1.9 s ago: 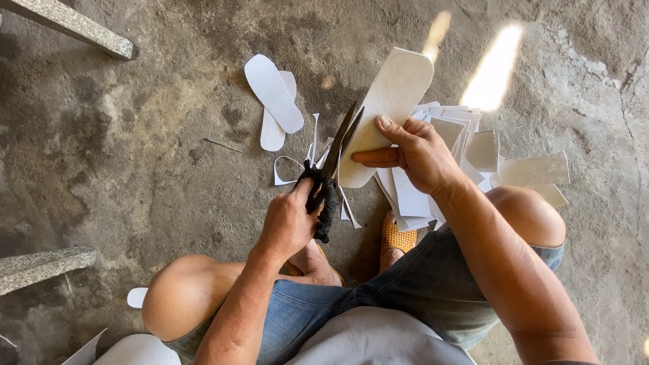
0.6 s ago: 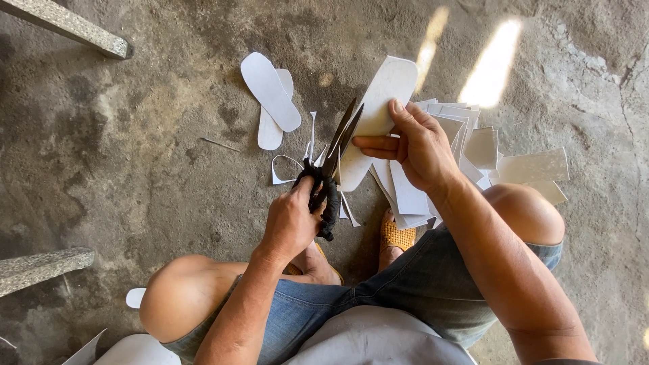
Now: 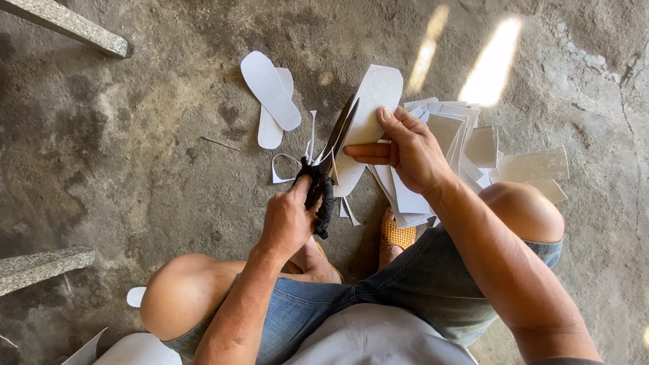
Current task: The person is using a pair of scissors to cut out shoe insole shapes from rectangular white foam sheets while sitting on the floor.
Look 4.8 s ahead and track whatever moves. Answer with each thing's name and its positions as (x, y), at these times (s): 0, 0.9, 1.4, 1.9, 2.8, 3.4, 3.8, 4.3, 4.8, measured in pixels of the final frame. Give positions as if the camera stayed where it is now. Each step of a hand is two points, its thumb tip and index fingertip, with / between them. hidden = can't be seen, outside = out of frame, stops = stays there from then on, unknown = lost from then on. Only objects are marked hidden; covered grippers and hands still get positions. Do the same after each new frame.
scissors with black wrapped handles: (324, 167) (322, 165) (321, 166) (322, 163) (324, 163) (328, 166) (332, 172) stops
white foam insole cutout: (367, 124) (360, 115) (355, 123) (351, 129) (352, 135) (368, 130) (380, 129) (381, 134) (379, 140)
right hand: (387, 112)/(372, 111) (380, 115)/(361, 112) (372, 123)/(353, 126) (362, 130)/(348, 139) (359, 138)/(352, 151) (374, 132)/(375, 140) (384, 130)/(391, 130) (385, 138)/(395, 134) (382, 147)/(395, 143)

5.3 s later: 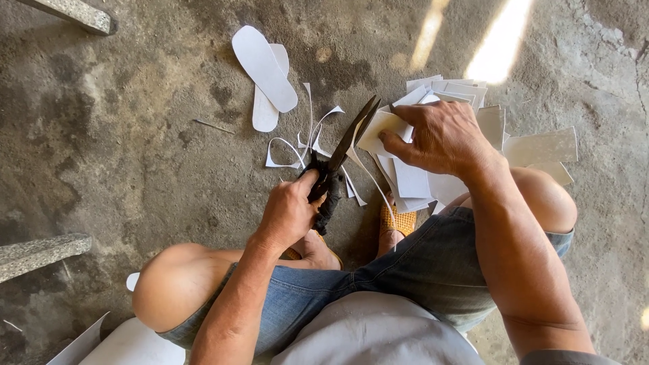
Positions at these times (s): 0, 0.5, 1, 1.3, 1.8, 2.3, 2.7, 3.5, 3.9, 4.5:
scissors with black wrapped handles: (334, 164) (307, 150) (326, 156) (305, 145) (116, 201) (164, 188) (231, 176) (292, 165) (259, 178) (246, 169)
white foam insole cutout: (384, 133) (381, 115) (352, 154) (355, 160) (300, 115) (285, 88) stops
rectangular white foam sheet: (412, 179) (412, 179) (412, 179) (412, 179) (412, 179) (412, 179) (383, 221) (369, 225) (225, 303) hidden
left hand: (323, 202)/(324, 177) (320, 189)/(319, 172) (327, 190)/(318, 172) (313, 177)/(303, 165) (197, 211)/(184, 204) (218, 205)/(207, 206) (260, 203)/(249, 199) (305, 182)/(303, 194) (288, 201)/(281, 198) (289, 199)/(278, 188)
right hand: (382, 135)/(400, 132) (386, 111)/(394, 116) (369, 116)/(354, 134) (355, 134)/(360, 144) (370, 117)/(367, 118) (411, 153)/(436, 140) (421, 183)/(430, 163) (410, 188)/(433, 175) (381, 165)/(381, 164) (414, 108)/(407, 113)

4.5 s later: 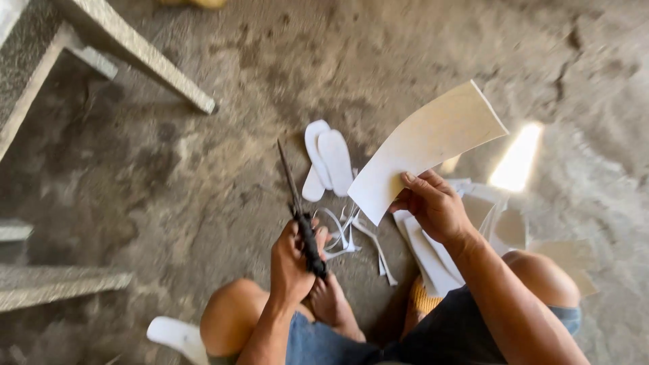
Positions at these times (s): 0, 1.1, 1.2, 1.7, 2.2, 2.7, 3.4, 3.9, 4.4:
scissors with black wrapped handles: (299, 211) (332, 210) (333, 210) (328, 212) (325, 213) (349, 221) (349, 221) (348, 223) (352, 228)
rectangular white foam sheet: (421, 144) (423, 161) (422, 160) (404, 162) (426, 140) (419, 141) (414, 143) (426, 137) (442, 134)
left hand: (328, 232)/(319, 228) (358, 227)/(349, 215) (358, 231)/(351, 219) (352, 233)/(345, 219) (349, 240)/(339, 234) (355, 251)/(346, 239) (356, 249)/(347, 236) (352, 255)/(347, 238) (351, 259)/(346, 244)
right hand: (410, 176)/(406, 179) (444, 170)/(410, 178) (443, 168)/(408, 177) (425, 173)/(399, 181) (406, 186)/(390, 187) (409, 186)/(391, 184) (405, 191)/(384, 192) (406, 188)/(390, 184) (413, 179)/(399, 179)

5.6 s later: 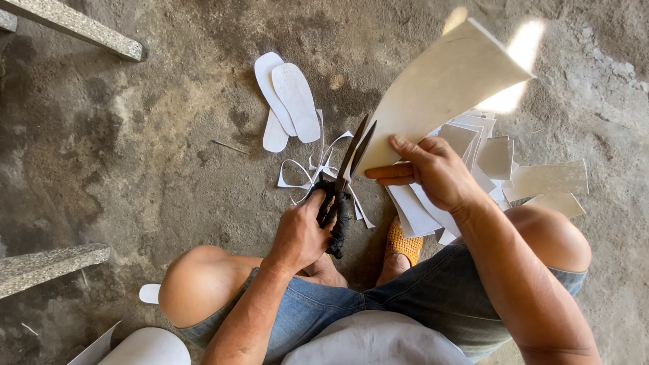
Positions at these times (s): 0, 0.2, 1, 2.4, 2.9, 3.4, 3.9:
rectangular white foam sheet: (436, 91) (427, 99) (428, 103) (408, 111) (393, 124) (390, 132) (387, 132)
right hand: (397, 142)/(381, 140) (392, 147)/(376, 144) (419, 127)/(393, 130) (389, 143)/(371, 137) (378, 150)/(360, 159) (404, 134)/(380, 137) (401, 135)/(381, 138)

